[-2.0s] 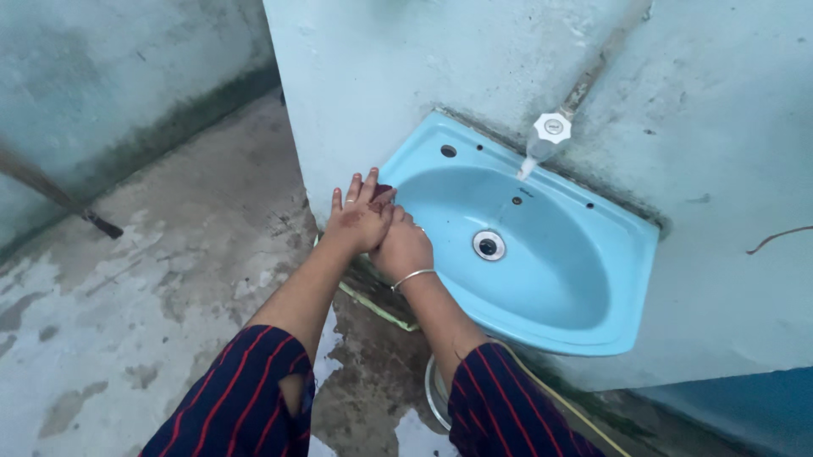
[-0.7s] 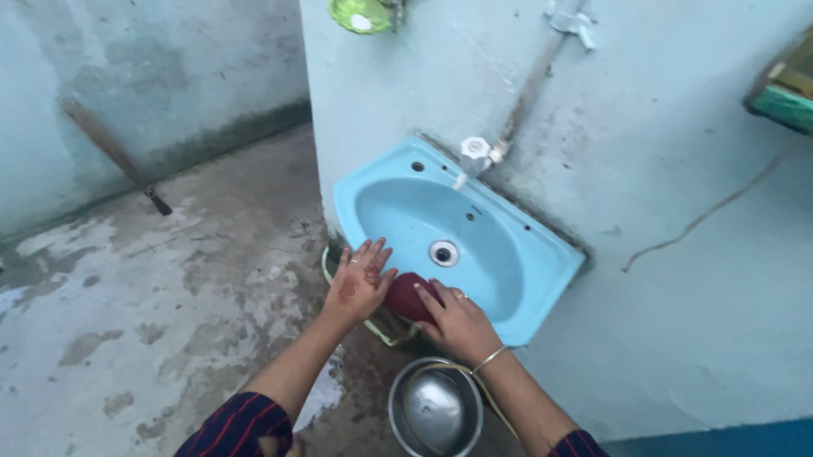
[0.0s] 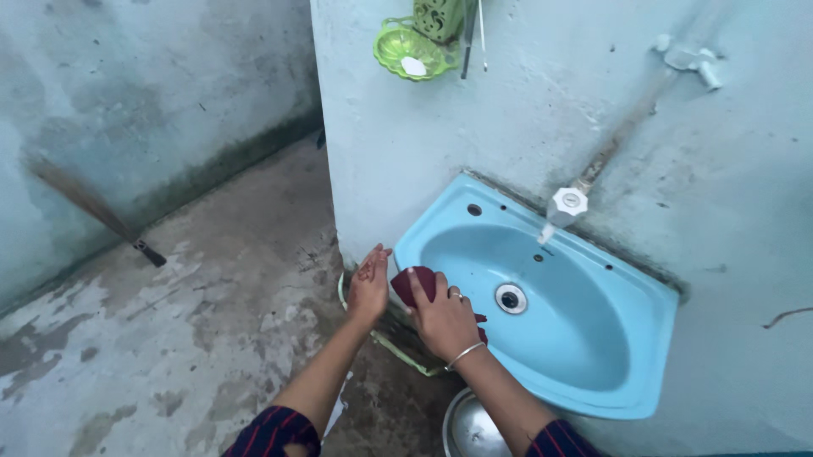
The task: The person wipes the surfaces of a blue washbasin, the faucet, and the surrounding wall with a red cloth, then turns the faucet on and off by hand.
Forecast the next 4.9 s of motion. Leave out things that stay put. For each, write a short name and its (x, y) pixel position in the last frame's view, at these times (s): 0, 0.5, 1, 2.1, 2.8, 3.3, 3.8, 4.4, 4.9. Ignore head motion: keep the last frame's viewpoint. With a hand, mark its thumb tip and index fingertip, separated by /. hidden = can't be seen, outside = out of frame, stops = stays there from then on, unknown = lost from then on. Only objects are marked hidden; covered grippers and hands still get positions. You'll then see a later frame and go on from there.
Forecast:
dark red cloth: (413, 286) (414, 247) (467, 190) (450, 222) (489, 227) (501, 216) (487, 217) (482, 211) (491, 221)
left hand: (381, 254)/(388, 252) (387, 234)/(395, 234) (449, 225)/(420, 201) (456, 243)/(423, 218) (455, 240)/(430, 192) (469, 250)/(457, 207) (462, 238)/(453, 205) stops
right hand: (410, 311)/(411, 270) (408, 257)/(413, 236) (465, 206)/(476, 178) (465, 244)/(447, 221) (510, 251)/(492, 225) (505, 230)/(502, 201) (492, 228)/(490, 198) (487, 215)/(485, 192) (497, 233)/(493, 204)

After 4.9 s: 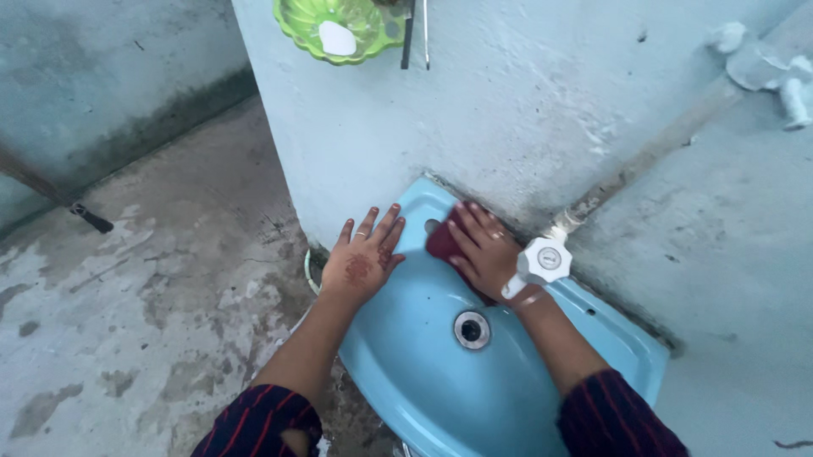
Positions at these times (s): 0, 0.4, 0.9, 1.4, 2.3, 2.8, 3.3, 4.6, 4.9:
dark red cloth: (446, 244) (480, 263) (423, 226) (479, 261) (412, 260) (439, 247) (437, 337) (560, 299) (610, 363)
left hand: (404, 257)/(402, 217) (404, 256)/(402, 218) (405, 259)/(402, 219) (407, 259)/(404, 210) (404, 261)/(396, 201) (405, 264)/(398, 204) (367, 263)/(381, 252) (387, 281)/(385, 246) (543, 296)/(554, 257)
right hand: (453, 260)/(450, 222) (485, 277)/(485, 239) (427, 235)/(425, 198) (486, 278)/(484, 237) (419, 251)/(412, 223) (444, 263)/(433, 235) (446, 311)/(442, 293) (576, 333)/(556, 300) (623, 394)/(607, 361)

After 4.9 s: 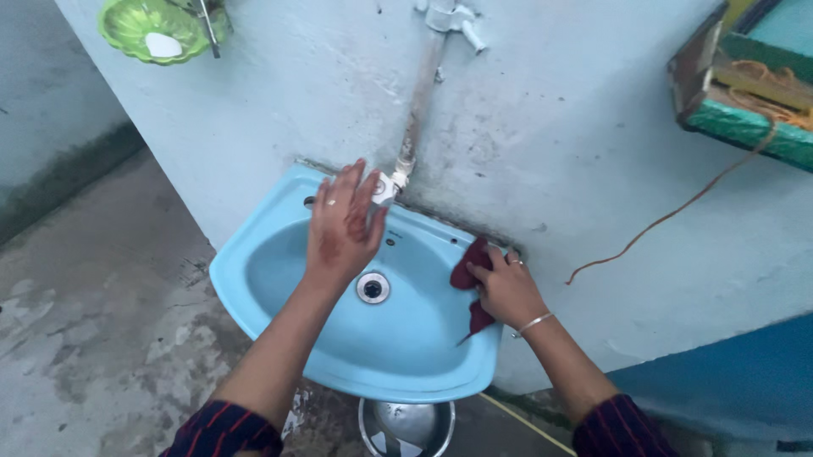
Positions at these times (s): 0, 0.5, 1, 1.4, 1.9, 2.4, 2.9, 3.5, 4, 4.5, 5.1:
dark red cloth: (473, 269) (469, 268) (467, 265) (476, 275) (418, 234) (483, 288) (496, 256) (385, 270) (360, 234) (375, 240) hidden
white faucet knob: (381, 188) (391, 197) (397, 194) (391, 191) (383, 186) (386, 185) (386, 185) (375, 176) (386, 183) stops
left hand: (380, 209)/(372, 172) (405, 195)/(400, 188) (410, 196)/(405, 186) (403, 194)/(402, 182) (398, 188)/(386, 174) (401, 185)/(391, 175) (402, 190)/(397, 181) (384, 176)/(382, 166) (344, 243)/(319, 240) (389, 235)/(383, 235) (392, 226)/(385, 239)
right hand: (486, 290)/(471, 269) (475, 289)/(464, 265) (475, 288)/(458, 265) (479, 294)/(471, 265) (423, 252)/(403, 227) (479, 306)/(484, 284) (487, 275)/(498, 254) (389, 235)/(378, 228) (389, 216)/(367, 215) (398, 236)/(378, 236) (392, 237)/(372, 241)

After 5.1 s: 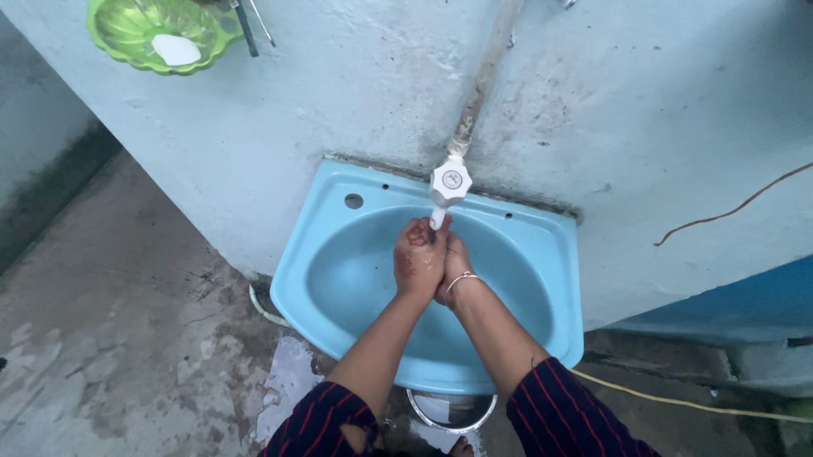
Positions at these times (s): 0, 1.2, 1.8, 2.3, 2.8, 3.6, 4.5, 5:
dark red cloth: hidden (434, 263) (428, 266) (427, 261) (431, 266) (426, 253) (421, 243) (419, 238)
left hand: (448, 220)/(439, 233) (424, 233)/(422, 239) (423, 222)/(428, 266) (424, 229)/(420, 254) (433, 221)/(422, 248) (444, 233)/(425, 248) (428, 226)/(420, 241) (432, 224)/(421, 244)
right hand: (439, 229)/(419, 236) (441, 239)/(427, 241) (438, 231)/(436, 232) (442, 225)/(426, 232) (444, 224)/(427, 241) (443, 227)/(430, 240) (437, 229)/(435, 236) (443, 226)/(437, 229)

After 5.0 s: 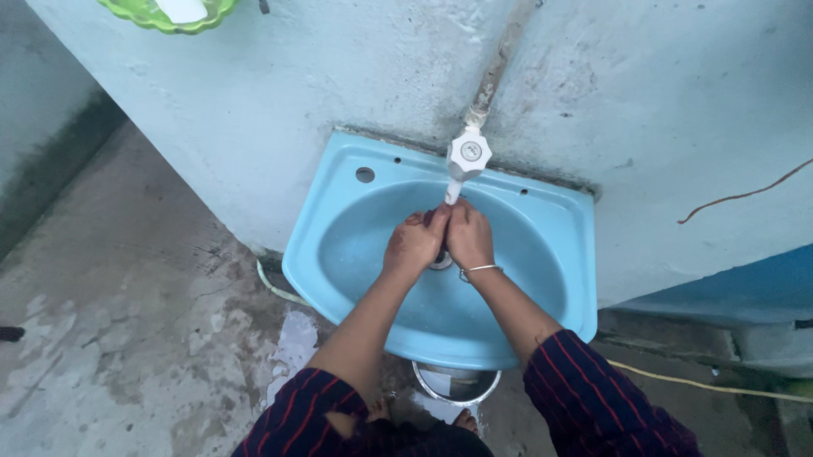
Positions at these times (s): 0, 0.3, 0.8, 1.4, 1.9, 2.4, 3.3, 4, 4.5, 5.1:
dark red cloth: (431, 218) (444, 236) (440, 240) (435, 245) (447, 242) (446, 243) (463, 253) (463, 244) (463, 237) (477, 249)
left hand: (446, 204)/(433, 224) (453, 218)/(430, 231) (426, 203)/(430, 220) (419, 224)/(413, 230) (479, 151)/(446, 176) (451, 174)/(465, 151) (447, 225)/(439, 239) (491, 249)/(469, 239) (491, 233)/(468, 244) (451, 232)/(457, 246)
right hand: (456, 207)/(450, 210) (453, 202)/(436, 247) (443, 202)/(439, 216) (444, 217)/(437, 226) (456, 211)/(440, 236) (460, 211)/(446, 241) (474, 220)/(458, 236) (476, 219)/(477, 278) (474, 215)/(450, 234) (485, 227)/(485, 240)

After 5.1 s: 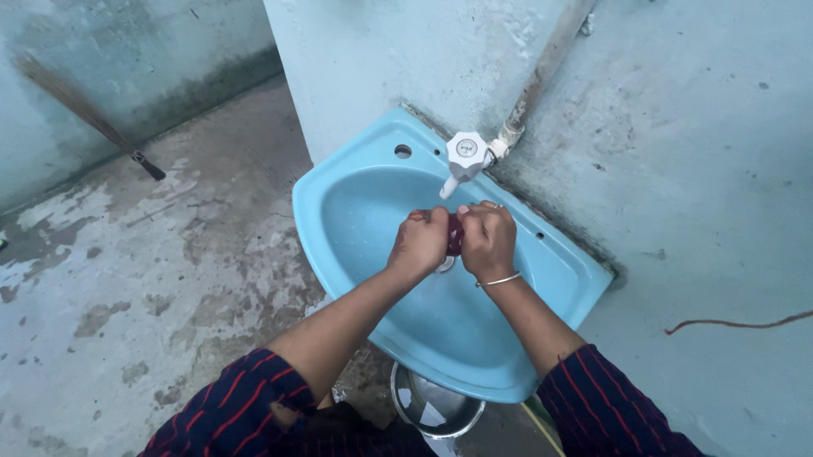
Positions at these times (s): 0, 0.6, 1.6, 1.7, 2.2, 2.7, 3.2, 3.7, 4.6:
dark red cloth: (453, 235) (446, 233) (445, 231) (450, 230) (475, 232) (482, 225) (469, 139) (489, 122) (431, 208)
left hand: (437, 209)/(443, 230) (434, 206)/(446, 230) (425, 201)/(438, 223) (436, 210)/(442, 215) (434, 219)/(444, 229) (439, 227)/(424, 209) (445, 151)/(459, 146) (461, 125)/(464, 117) (501, 147)/(491, 150)
right hand: (463, 212)/(463, 228) (457, 207)/(460, 224) (481, 238)/(460, 220) (487, 225)/(467, 222) (503, 226)/(499, 218) (530, 201)/(521, 199) (491, 122)/(487, 106) (531, 103)/(502, 109) (491, 156)/(470, 152)

